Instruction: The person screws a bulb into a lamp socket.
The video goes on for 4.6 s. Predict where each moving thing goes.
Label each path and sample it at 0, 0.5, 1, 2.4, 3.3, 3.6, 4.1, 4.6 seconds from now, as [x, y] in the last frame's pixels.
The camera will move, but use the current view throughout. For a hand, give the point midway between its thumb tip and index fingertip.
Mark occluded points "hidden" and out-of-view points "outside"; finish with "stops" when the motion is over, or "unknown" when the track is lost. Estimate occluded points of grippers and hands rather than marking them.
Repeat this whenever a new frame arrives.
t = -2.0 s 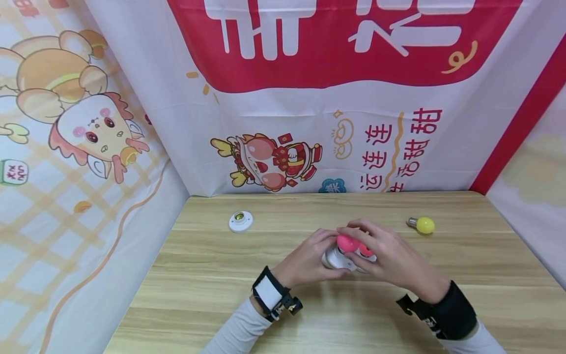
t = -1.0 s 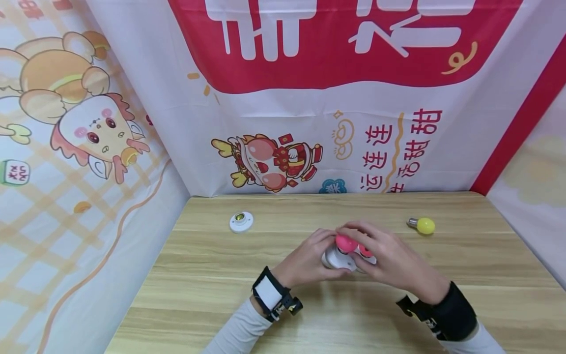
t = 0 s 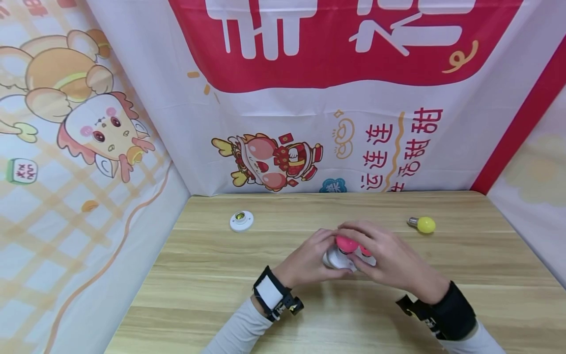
right hand: [338, 245] [339, 244] [339, 247] [343, 242] [345, 243] [345, 244] stops

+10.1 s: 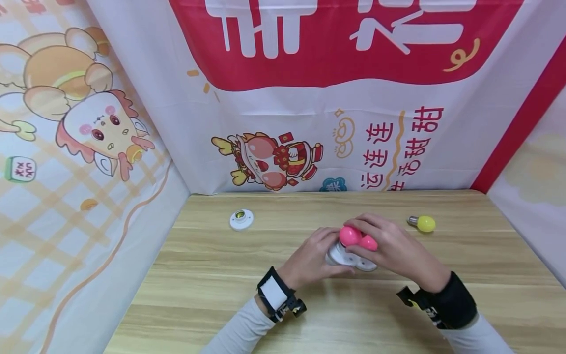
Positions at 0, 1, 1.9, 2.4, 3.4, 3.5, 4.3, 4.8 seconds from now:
white lamp socket: [342, 255] [342, 257] [340, 255] [334, 250] [306, 252] stops
pink light bulb: [350, 236] [347, 243] [347, 238] [340, 231] [307, 237] [306, 237] stops
left hand: [347, 251] [346, 254] [346, 250] [339, 244] [305, 246] stops
right hand: [343, 239] [338, 247] [338, 241] [332, 234] [302, 239] stops

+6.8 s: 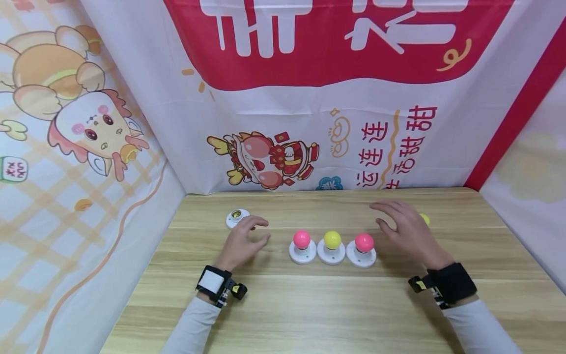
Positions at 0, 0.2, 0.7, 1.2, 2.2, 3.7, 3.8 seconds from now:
left hand: [265, 230] [257, 226] [241, 218] [237, 218] [237, 221] stops
right hand: [369, 213] [379, 213] [396, 213] [401, 217] [405, 223] stops

